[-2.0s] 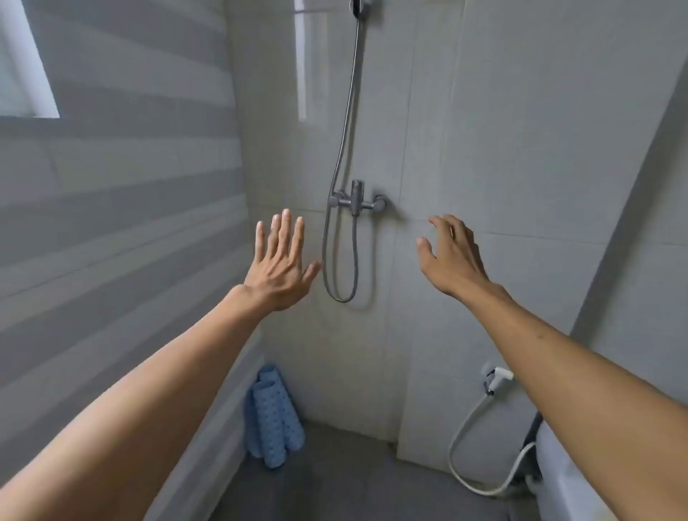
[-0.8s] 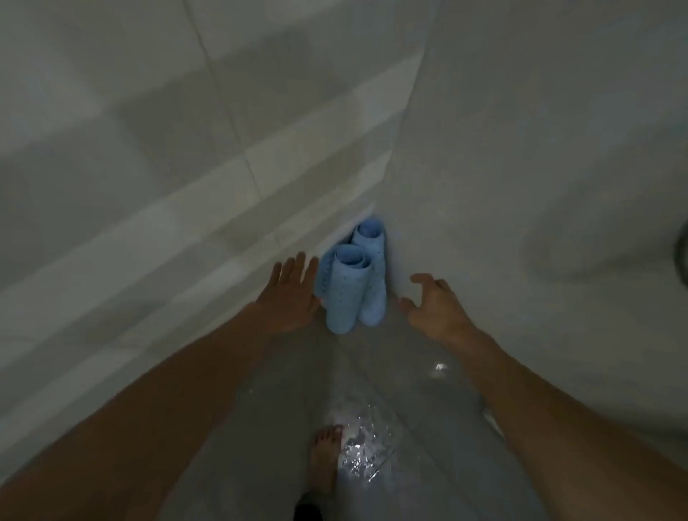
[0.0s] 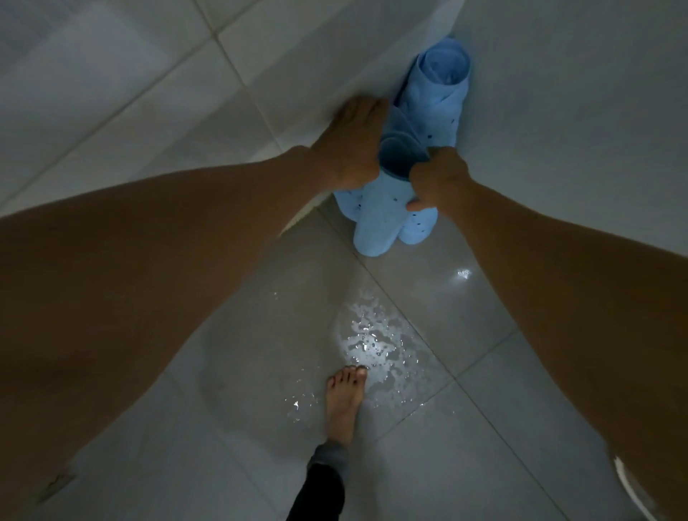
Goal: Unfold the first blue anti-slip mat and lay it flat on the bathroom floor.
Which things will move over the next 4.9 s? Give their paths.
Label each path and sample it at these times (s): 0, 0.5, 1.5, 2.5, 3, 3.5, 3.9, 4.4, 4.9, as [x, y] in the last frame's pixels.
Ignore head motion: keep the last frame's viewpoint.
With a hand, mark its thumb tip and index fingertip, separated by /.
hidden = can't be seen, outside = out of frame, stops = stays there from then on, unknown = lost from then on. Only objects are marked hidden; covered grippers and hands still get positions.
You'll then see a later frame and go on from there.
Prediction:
blue anti-slip mat: [385, 199] [418, 295] hidden outside outside [444, 443] [425, 465] [431, 440] [426, 451]
left hand: [367, 156]/[380, 100] [408, 272]/[404, 268] unknown
right hand: [418, 174]/[411, 172] [486, 324]/[458, 298] unknown

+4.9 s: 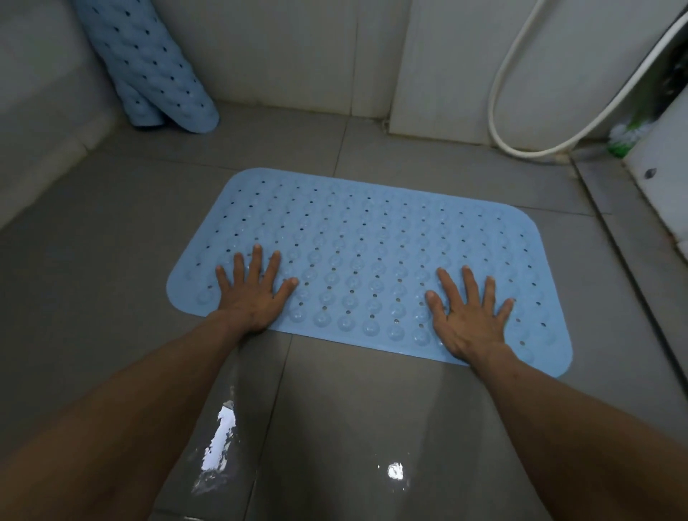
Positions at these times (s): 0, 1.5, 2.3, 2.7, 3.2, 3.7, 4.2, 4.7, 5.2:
left hand: [293, 281]/[275, 252] [292, 184]/[280, 169] [293, 188]/[279, 167] [294, 191]/[283, 171] [295, 192]/[284, 174] [361, 203]/[343, 183] [442, 206]/[421, 190] [440, 205]/[417, 184] [448, 200]/[417, 189]
right hand: [431, 294]/[445, 270] [320, 194]/[334, 182] [320, 192]/[336, 185] [321, 191]/[336, 185] [325, 188]/[337, 183] [412, 208]/[422, 195] [472, 215]/[483, 205] stops

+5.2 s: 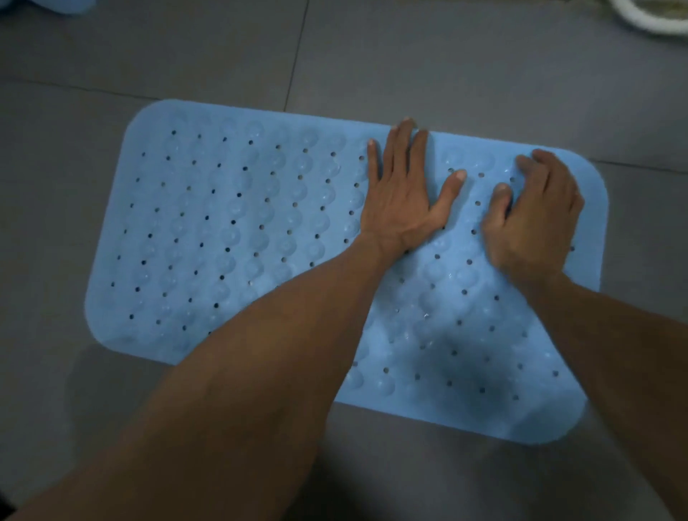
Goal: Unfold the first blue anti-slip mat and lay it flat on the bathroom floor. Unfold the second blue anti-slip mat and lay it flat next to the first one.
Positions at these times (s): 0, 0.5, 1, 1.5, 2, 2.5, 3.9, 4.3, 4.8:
left hand: [460, 174]/[418, 135] [278, 246]/[271, 210] [281, 272]/[268, 230] [288, 270]/[262, 225] [288, 270]/[268, 225] [8, 423]/[16, 302] unknown
right hand: [508, 188]/[529, 160] [467, 213]/[495, 186] [345, 280]/[360, 244] [347, 279]/[365, 248] [342, 278]/[362, 243] [253, 405]/[302, 300] unknown

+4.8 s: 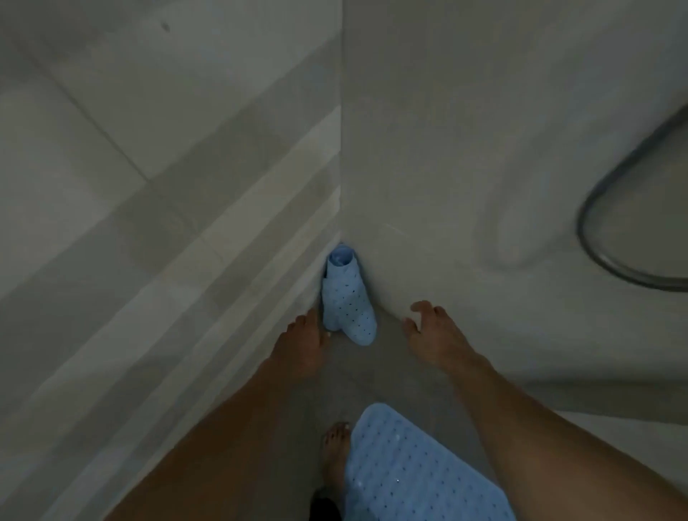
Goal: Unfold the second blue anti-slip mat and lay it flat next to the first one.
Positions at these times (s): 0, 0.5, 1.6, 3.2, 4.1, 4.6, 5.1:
blue anti-slip mat: [346, 298] [348, 304] [375, 336] outside [406, 501] [402, 513] [410, 510]
left hand: [326, 331]/[312, 309] [334, 258]/[330, 258] [339, 360]/[340, 354] outside outside outside outside
right hand: [407, 319]/[413, 307] [348, 272]/[362, 267] [429, 356]/[419, 345] outside outside outside outside

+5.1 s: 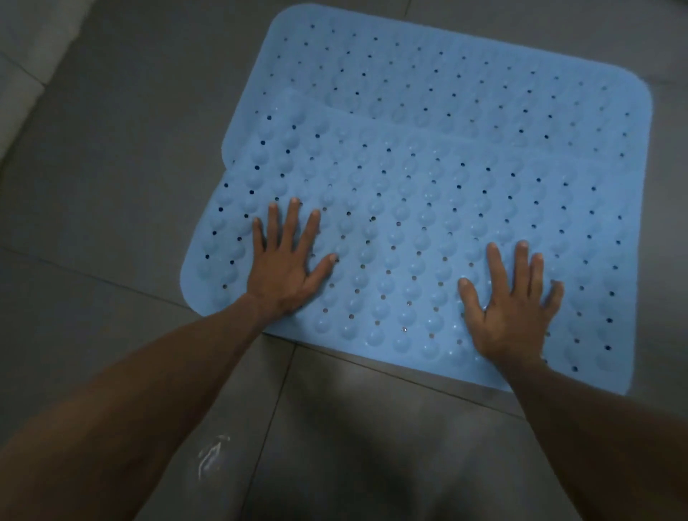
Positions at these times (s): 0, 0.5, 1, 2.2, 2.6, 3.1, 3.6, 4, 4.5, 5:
blue anti-slip mat: [414, 247] [396, 269] [389, 253] [390, 310] [387, 341] [379, 355] [371, 377] [375, 367] [367, 365] [363, 362]
left hand: [330, 260]/[313, 214] [301, 238]/[287, 204] [232, 150]/[224, 171] [331, 270]/[322, 225] [346, 267]/[326, 222] [336, 281]/[331, 236] [326, 298]/[321, 251] [324, 290]/[321, 245] [316, 289]/[315, 245] [311, 284]/[312, 245]
right hand: [469, 286]/[496, 254] [470, 287]/[497, 256] [439, 263]/[483, 244] [439, 316]/[486, 294] [464, 299]/[504, 274] [450, 318]/[488, 289] [442, 331]/[480, 301] [443, 325]/[479, 295] [437, 324]/[474, 293] [433, 321]/[471, 291]

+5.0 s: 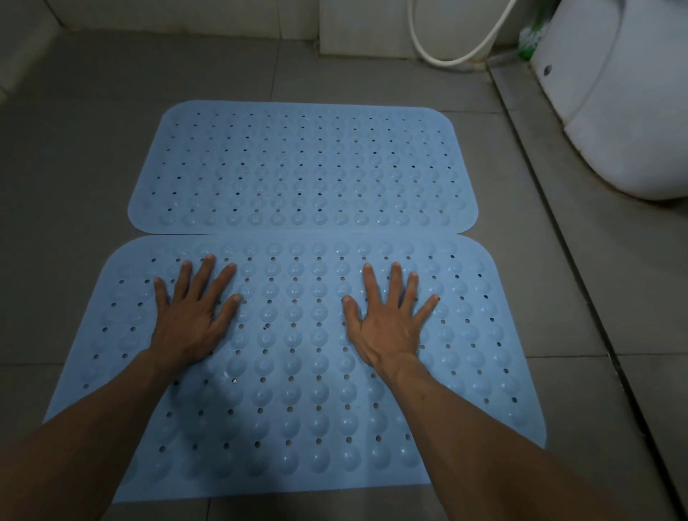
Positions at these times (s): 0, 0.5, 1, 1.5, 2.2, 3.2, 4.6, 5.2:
blue anti-slip mat: [296, 346] [300, 346] [316, 339] stops
left hand: [234, 297]/[228, 264] [235, 296]/[229, 263] [190, 275]/[173, 246] [199, 263]/[178, 248] [203, 261]/[184, 232] [209, 262]/[191, 243] [376, 259]/[356, 232] [309, 288]/[285, 262]
right hand: [350, 296]/[373, 264] [351, 298]/[373, 266] [249, 277]/[272, 245] [225, 259]/[252, 246] [233, 259]/[258, 234] [244, 249]/[262, 226] [406, 250]/[421, 239] [402, 255]/[419, 240]

